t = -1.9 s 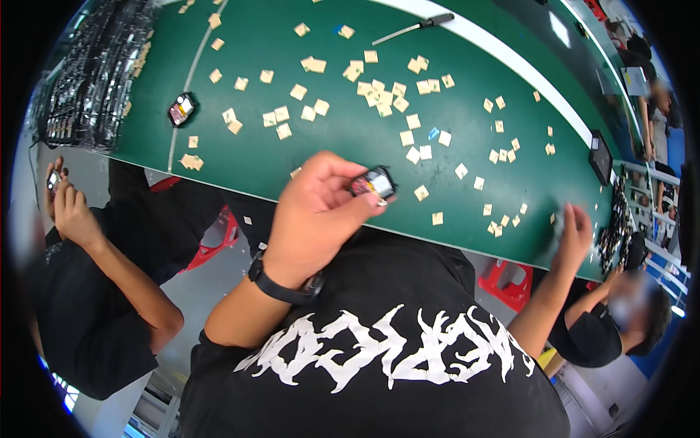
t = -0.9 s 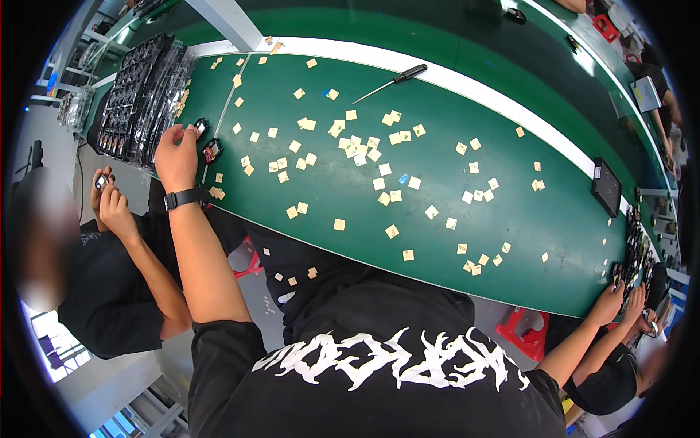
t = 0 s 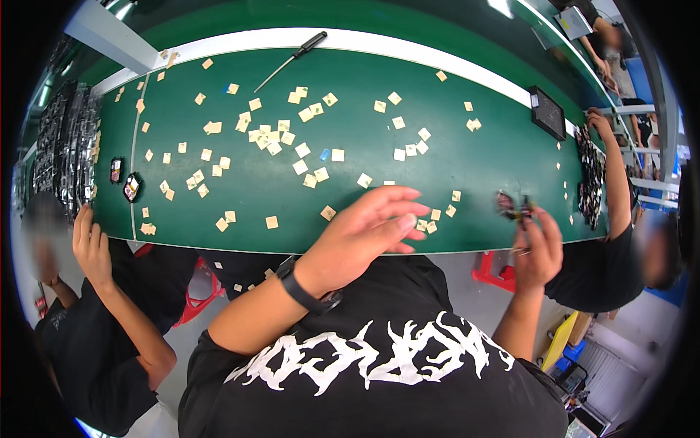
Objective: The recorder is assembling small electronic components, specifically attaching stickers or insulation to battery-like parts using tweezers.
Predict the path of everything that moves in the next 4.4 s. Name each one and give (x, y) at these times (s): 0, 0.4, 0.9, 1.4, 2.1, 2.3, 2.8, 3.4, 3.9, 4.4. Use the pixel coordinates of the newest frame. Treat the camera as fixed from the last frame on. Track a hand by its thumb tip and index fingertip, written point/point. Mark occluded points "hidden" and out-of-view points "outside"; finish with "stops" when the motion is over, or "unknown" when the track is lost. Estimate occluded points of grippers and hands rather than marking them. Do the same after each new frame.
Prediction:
black watch case with battery: (506, 205) (357, 228) (262, 226) (259, 215) (275, 216) (278, 216) (273, 223) (277, 221) stops
black watch case with battery: (524, 211) (395, 232) (369, 194) (367, 204) (359, 202) stops
metal tweezers: hidden (427, 277) (386, 241) (385, 241) (303, 226) (299, 219) (295, 224) (327, 221) (328, 221) (325, 215)
left hand: (400, 213)/(414, 194) (358, 220)/(380, 198) (263, 222)/(266, 190) (267, 222)/(268, 185) (271, 230)/(282, 188) (273, 233)/(285, 189) (259, 235)/(284, 193) (277, 228)/(288, 195) (282, 228)/(292, 197) (278, 233)/(282, 192)
right hand: (523, 225)/(528, 218) (417, 242)/(413, 236) (386, 212)/(378, 203) (395, 237)/(380, 217) (313, 236)/(324, 230) (314, 229)/(316, 223) (307, 233)/(310, 226) (305, 229)/(302, 213) (295, 222)/(298, 220) (287, 221)/(296, 212)

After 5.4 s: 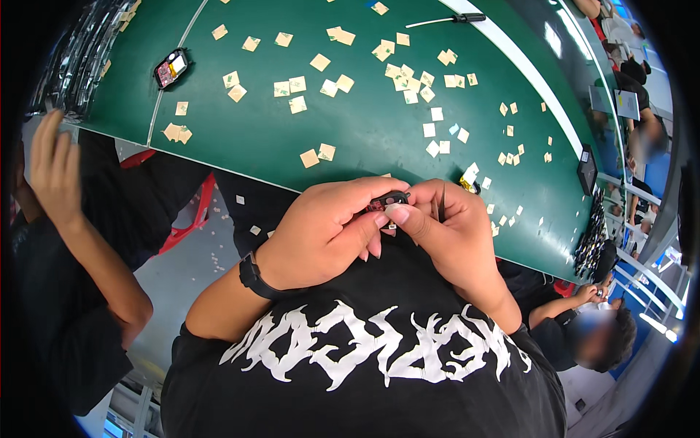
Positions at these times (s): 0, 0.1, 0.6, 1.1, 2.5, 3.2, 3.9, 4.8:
black watch case with battery: (387, 203) (393, 204) (409, 205) (447, 241) (433, 250) (195, 59) (235, 56) (235, 56)
black watch case with battery: (470, 185) (470, 185) (470, 185) (470, 185) (470, 185) (463, 195) (434, 189) (431, 196)
metal tweezers: (441, 205) (442, 204) (478, 208) (434, 297) (411, 307) (478, 208) (484, 216) (484, 199)
left hand: (383, 220)/(403, 190) (381, 220)/(407, 187) (374, 220)/(405, 175) (409, 259)/(453, 211) (399, 262)/(435, 225) (169, 62)/(170, 60) (432, 200)/(437, 169) (424, 189)/(435, 172)
right hand: (396, 209)/(397, 208) (405, 211)/(405, 208) (451, 224)/(483, 185) (446, 264)/(440, 248) (427, 273)/(426, 263) (452, 209)/(477, 184) (468, 216)/(472, 196) (464, 201)/(469, 182)

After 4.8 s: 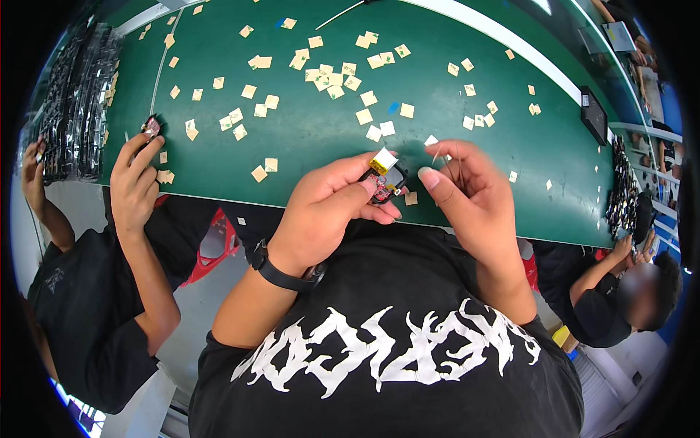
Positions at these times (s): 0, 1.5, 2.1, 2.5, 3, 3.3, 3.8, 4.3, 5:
black watch case with battery: (384, 182) (383, 181) (380, 183) (380, 179) (385, 180) (373, 170) (386, 182) (425, 198) (284, 151)
metal tweezers: (446, 171) (440, 194) hidden hidden (436, 156) hidden hidden hidden hidden
left hand: (371, 176)/(391, 157) (387, 189)/(398, 171) (390, 188)/(401, 173) (387, 187)/(400, 162) (384, 188)/(405, 169) (373, 173)/(390, 148) (380, 190)/(388, 166) (382, 223)/(401, 161) (293, 152)/(295, 130)
right hand: (422, 178)/(426, 157) (416, 195)/(420, 185) (413, 193)/(416, 188) (406, 188)/(403, 178) (395, 177)/(413, 169) (423, 177)/(430, 171) (579, 200)/(585, 200) (601, 205)/(607, 207) (591, 206)/(596, 204)

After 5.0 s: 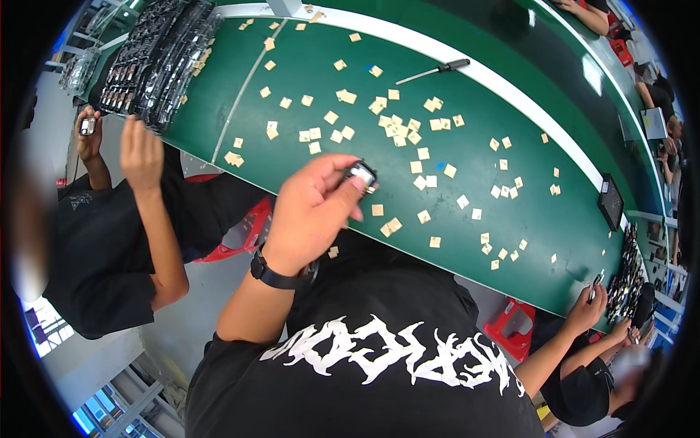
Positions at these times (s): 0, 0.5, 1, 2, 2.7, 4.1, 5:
black watch case with battery: (361, 175) (220, 99) (203, 105) (203, 105) (203, 105) hidden hidden
black watch case with battery: (594, 290) (512, 222) (392, 201) (385, 195) (381, 199) (392, 198) (377, 184)
metal tweezers: hidden hidden (392, 265) (404, 206) (432, 210) hidden (427, 230)
left hand: (357, 179)/(360, 162) (219, 96)/(213, 96) (376, 206)/(399, 190) (382, 205)/(394, 188) (379, 202)/(396, 192) (381, 210)/(396, 183) (374, 202)/(386, 164)
right hand: (592, 288)/(598, 286) (506, 242)/(513, 234) (410, 239)/(401, 225) (411, 216)/(415, 214) (404, 209)/(410, 200) (400, 205)/(404, 201) (408, 221)/(406, 204)

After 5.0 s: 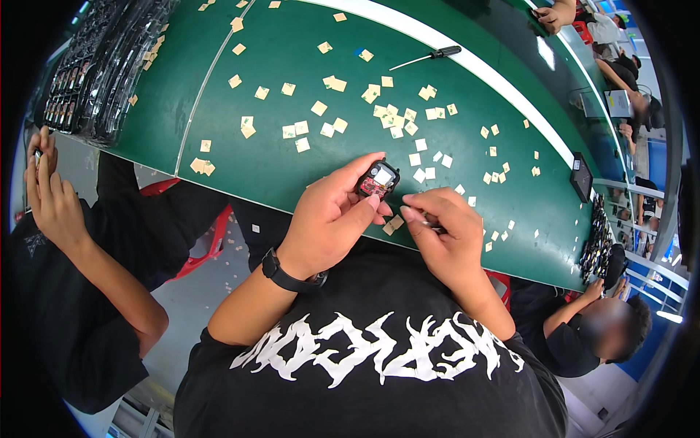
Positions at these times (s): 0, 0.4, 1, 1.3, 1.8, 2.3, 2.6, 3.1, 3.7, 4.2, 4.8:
black watch case with battery: (377, 181) (392, 206) (425, 228) (418, 216) (153, 133) (158, 117) stops
black watch case with battery: hidden hidden hidden hidden hidden hidden hidden (463, 212) (423, 218) (392, 203) (403, 196)
metal tweezers: (432, 224) (426, 243) (443, 264) hidden hidden hidden hidden (479, 252) (462, 238) (446, 226) (424, 202)
left hand: (376, 200)/(382, 158) (378, 228)/(396, 178) (410, 247)/(434, 201) (406, 232)/(419, 191) (158, 135)/(155, 121) (160, 121)/(140, 113) (208, 125)/(186, 111) (468, 227)/(471, 202) (405, 219)/(426, 200) (392, 209)/(404, 187) (390, 213)/(406, 175)
right hand: (410, 216)/(409, 200) (415, 225)/(413, 204) (431, 252)/(439, 244) (462, 242)/(473, 227) (573, 264)/(581, 267) (579, 262)/(585, 262) (581, 263)/(587, 263) (473, 230)/(481, 213) (443, 233)/(452, 239) (426, 224)/(431, 217) (434, 215)/(438, 207)

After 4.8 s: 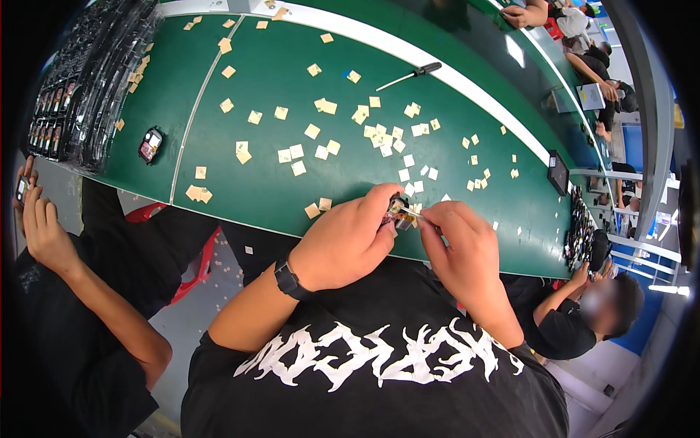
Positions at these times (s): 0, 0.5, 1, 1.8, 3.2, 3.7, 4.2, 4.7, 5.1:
black watch case with battery: (396, 210) (390, 213) (391, 212) (396, 214) (419, 220) (484, 257) (479, 261) (486, 272) (485, 278)
metal tweezers: (416, 215) (408, 217) (427, 233) hidden hidden hidden (503, 295) (500, 293) (492, 297)
left hand: (385, 227)/(397, 191) (381, 228)/(401, 198) (383, 220)/(400, 198) (386, 228)/(400, 199) (412, 236)/(429, 197) (477, 271)/(489, 231) (478, 265)/(476, 239) (490, 264)/(484, 244) (486, 272)/(484, 255)
right hand: (426, 225)/(429, 218) (414, 232)/(418, 219) (409, 230)/(412, 211) (403, 221)/(401, 215) (556, 241)/(553, 239) (500, 295)/(521, 269) (496, 303)/(486, 307) (502, 288)/(517, 283) (499, 289)/(512, 285)

